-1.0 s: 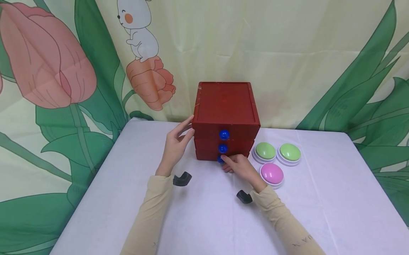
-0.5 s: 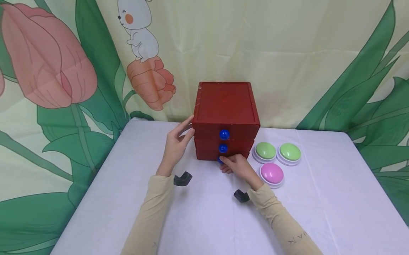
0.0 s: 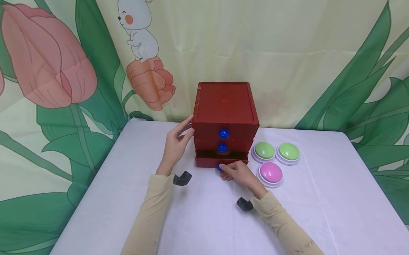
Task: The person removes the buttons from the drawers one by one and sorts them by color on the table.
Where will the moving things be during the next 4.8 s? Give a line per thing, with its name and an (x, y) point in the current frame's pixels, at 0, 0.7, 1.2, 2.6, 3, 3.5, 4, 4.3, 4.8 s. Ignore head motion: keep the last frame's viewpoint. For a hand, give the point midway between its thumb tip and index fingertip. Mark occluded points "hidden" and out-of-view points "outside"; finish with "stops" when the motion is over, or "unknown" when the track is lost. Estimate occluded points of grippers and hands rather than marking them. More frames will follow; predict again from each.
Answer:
red drawer with blue knob: (219, 161) (220, 169) (220, 175) (220, 182) stops
right hand: (222, 171) (222, 183) (222, 192) (221, 204) (223, 198) (228, 184) (228, 173) (227, 171) (224, 170)

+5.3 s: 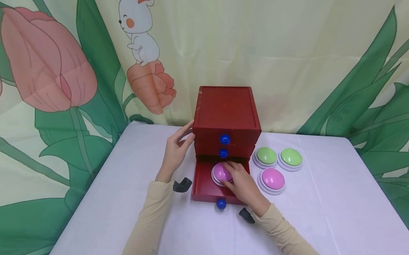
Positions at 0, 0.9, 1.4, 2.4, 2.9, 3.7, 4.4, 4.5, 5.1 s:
pink button with white base: (222, 173) (227, 173) (237, 175) (276, 174) (291, 177) (302, 183) stops
right hand: (224, 173) (227, 174) (238, 176) (277, 174) (293, 177) (303, 184) (302, 185) (302, 184) (293, 179)

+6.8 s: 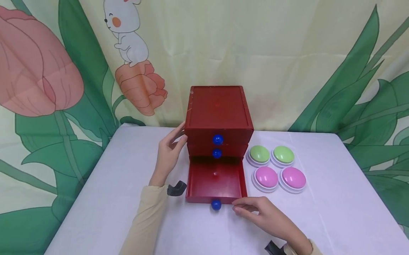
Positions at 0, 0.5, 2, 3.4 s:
red drawer with blue knob: (216, 186) (216, 186) (216, 178) (215, 166)
right hand: (235, 209) (224, 212) (218, 196) (217, 177)

